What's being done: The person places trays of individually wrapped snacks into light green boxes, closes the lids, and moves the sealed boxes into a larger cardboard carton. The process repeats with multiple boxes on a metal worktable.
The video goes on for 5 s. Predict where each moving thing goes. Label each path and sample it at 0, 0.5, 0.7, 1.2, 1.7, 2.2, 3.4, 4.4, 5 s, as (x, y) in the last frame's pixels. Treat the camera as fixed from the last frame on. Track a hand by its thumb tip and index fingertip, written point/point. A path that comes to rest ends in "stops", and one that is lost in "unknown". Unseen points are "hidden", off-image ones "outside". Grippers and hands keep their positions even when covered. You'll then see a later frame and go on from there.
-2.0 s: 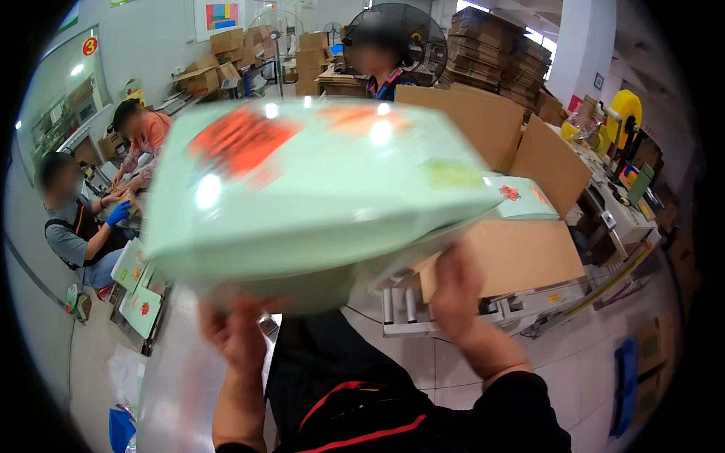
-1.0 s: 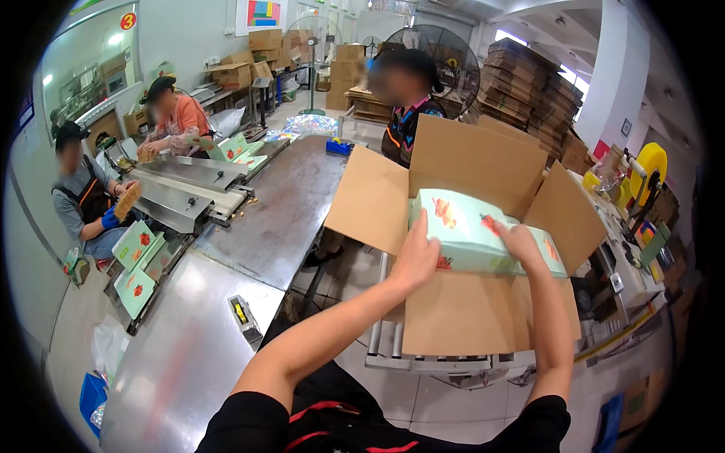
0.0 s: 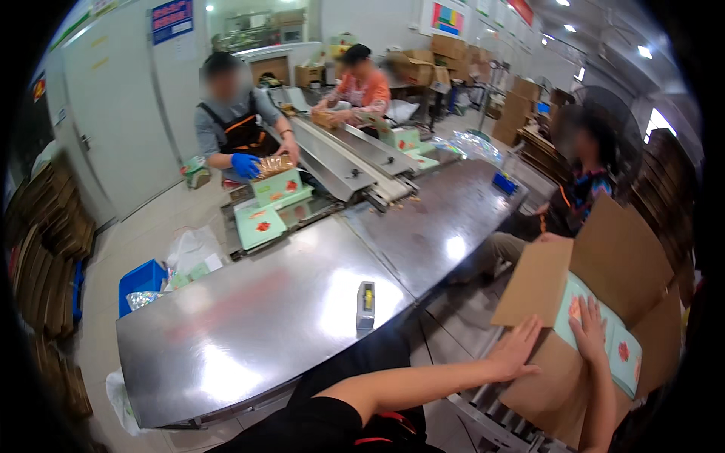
light green snack box: (278, 187) (278, 187) (278, 187) (278, 187) (278, 187) (278, 187) (278, 187) (308, 325) (321, 337)
left hand: (535, 369)/(537, 320) (331, 279)/(329, 267) (222, 247)/(222, 244) (237, 354)/(220, 348) (235, 354)/(218, 349) (234, 354)/(217, 348) (230, 354)/(217, 347) (248, 310)/(238, 297) (259, 323)/(256, 315)

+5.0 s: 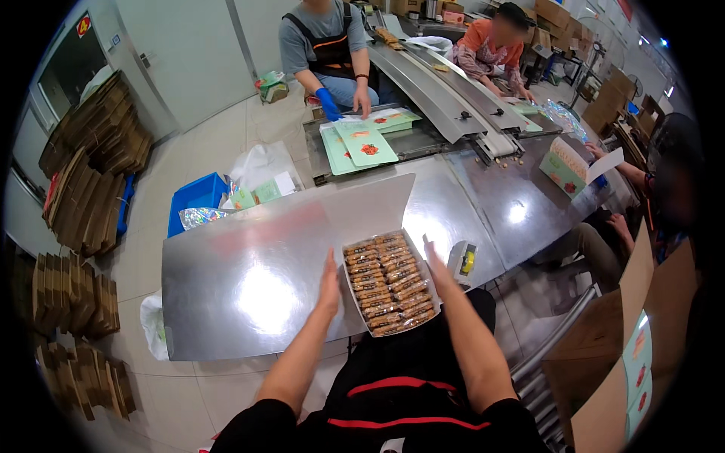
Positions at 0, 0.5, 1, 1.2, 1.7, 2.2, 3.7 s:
light green snack box: (389, 282) (379, 294) (384, 297) (385, 293) (384, 292) (389, 288) (365, 288)
left hand: (339, 265)/(335, 254) (334, 246)/(341, 244) (350, 249)/(343, 250) (350, 247)/(344, 251) (352, 274)/(349, 274) (359, 292)/(355, 283) (344, 305)/(355, 307)
right hand: (428, 243)/(421, 239) (425, 239)/(413, 240) (401, 244)/(410, 258) (402, 242)/(411, 256) (409, 265)/(413, 269) (415, 275)/(423, 287) (402, 299)/(396, 296)

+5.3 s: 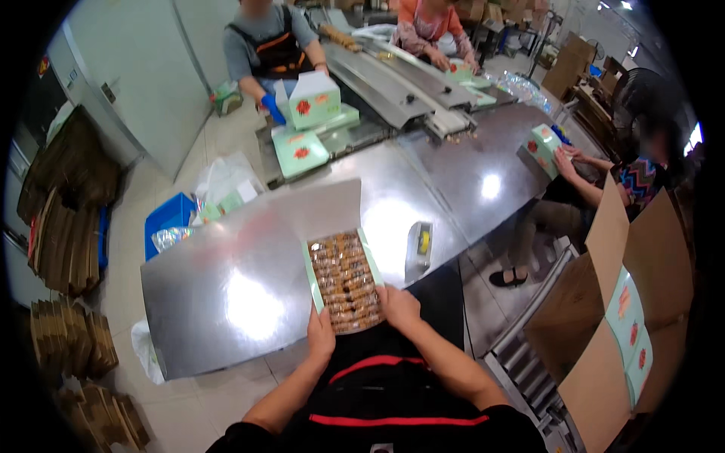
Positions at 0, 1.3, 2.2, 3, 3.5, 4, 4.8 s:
left hand: (325, 310)/(317, 296) (310, 247)/(309, 240) (319, 246)/(321, 242) (329, 241)/(319, 226) (329, 314)/(312, 295) (311, 312)/(309, 300) (323, 318)/(322, 305)
right hand: (378, 287)/(385, 296) (362, 225)/(361, 215) (359, 237)/(358, 234) (355, 230)/(360, 228) (384, 282)/(382, 277) (386, 298)/(386, 288) (384, 287)/(381, 278)

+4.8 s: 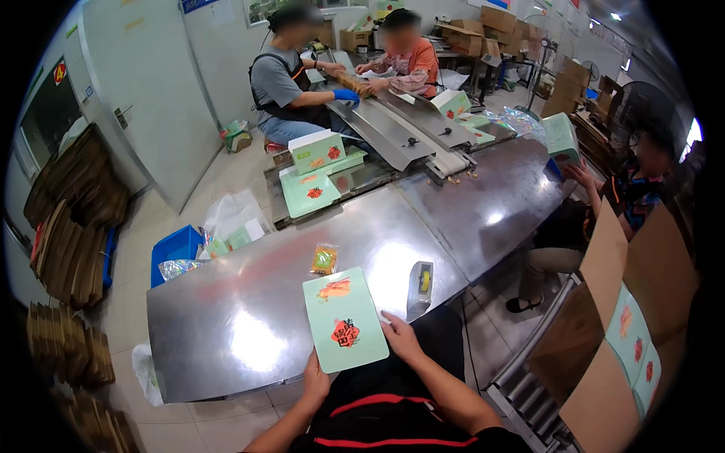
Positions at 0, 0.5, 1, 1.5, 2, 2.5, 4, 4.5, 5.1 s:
left hand: (324, 354)/(323, 342) (326, 356)/(326, 346) (325, 354)/(323, 346) (327, 364)/(320, 343) (325, 348)/(326, 338) (331, 363)/(326, 355) (325, 357)/(322, 344) (366, 357)/(376, 330) (366, 355)/(377, 335)
right hand: (383, 324)/(381, 317) (379, 328)/(379, 320) (372, 305)/(373, 300) (378, 346)/(378, 332) (381, 339)/(376, 329) (394, 339)/(386, 331) (386, 354)/(379, 343) stops

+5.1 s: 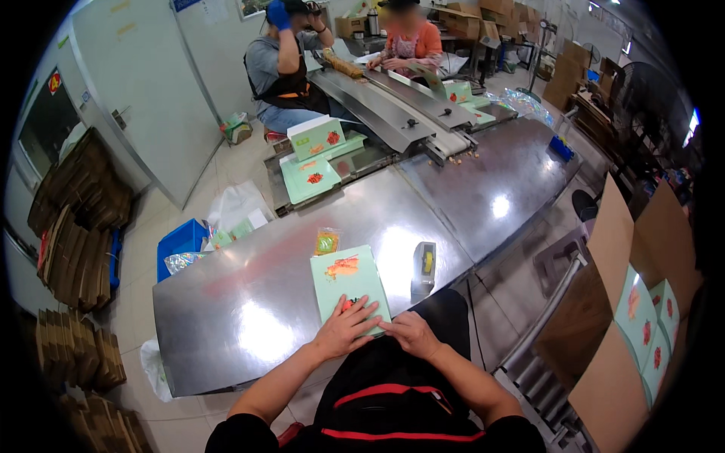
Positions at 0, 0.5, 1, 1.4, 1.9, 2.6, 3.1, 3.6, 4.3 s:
right hand: (388, 334)/(382, 325) (394, 330)/(395, 329) (392, 332)/(397, 335) (389, 337)/(388, 331) (388, 335)/(389, 327) (387, 327)/(395, 331) (389, 336)/(388, 328) (390, 323)/(394, 324) (393, 326)/(396, 319)

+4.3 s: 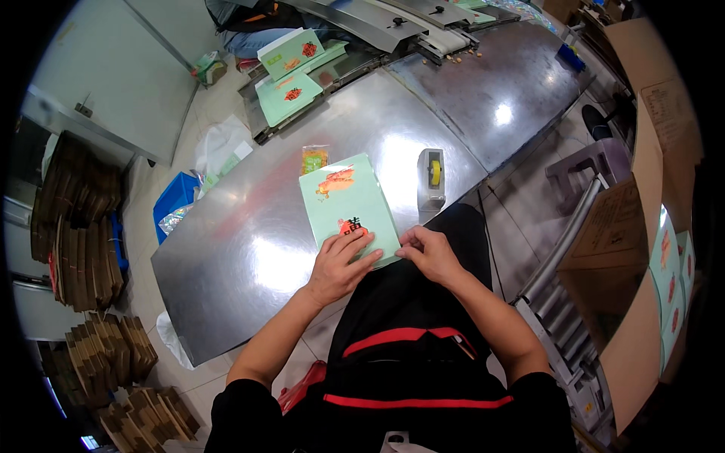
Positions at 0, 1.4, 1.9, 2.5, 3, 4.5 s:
right hand: (400, 253)/(403, 244) (388, 261)/(397, 242) (383, 256)/(395, 235) (387, 259)/(396, 244) (396, 254)/(398, 247) (393, 264)/(388, 253)

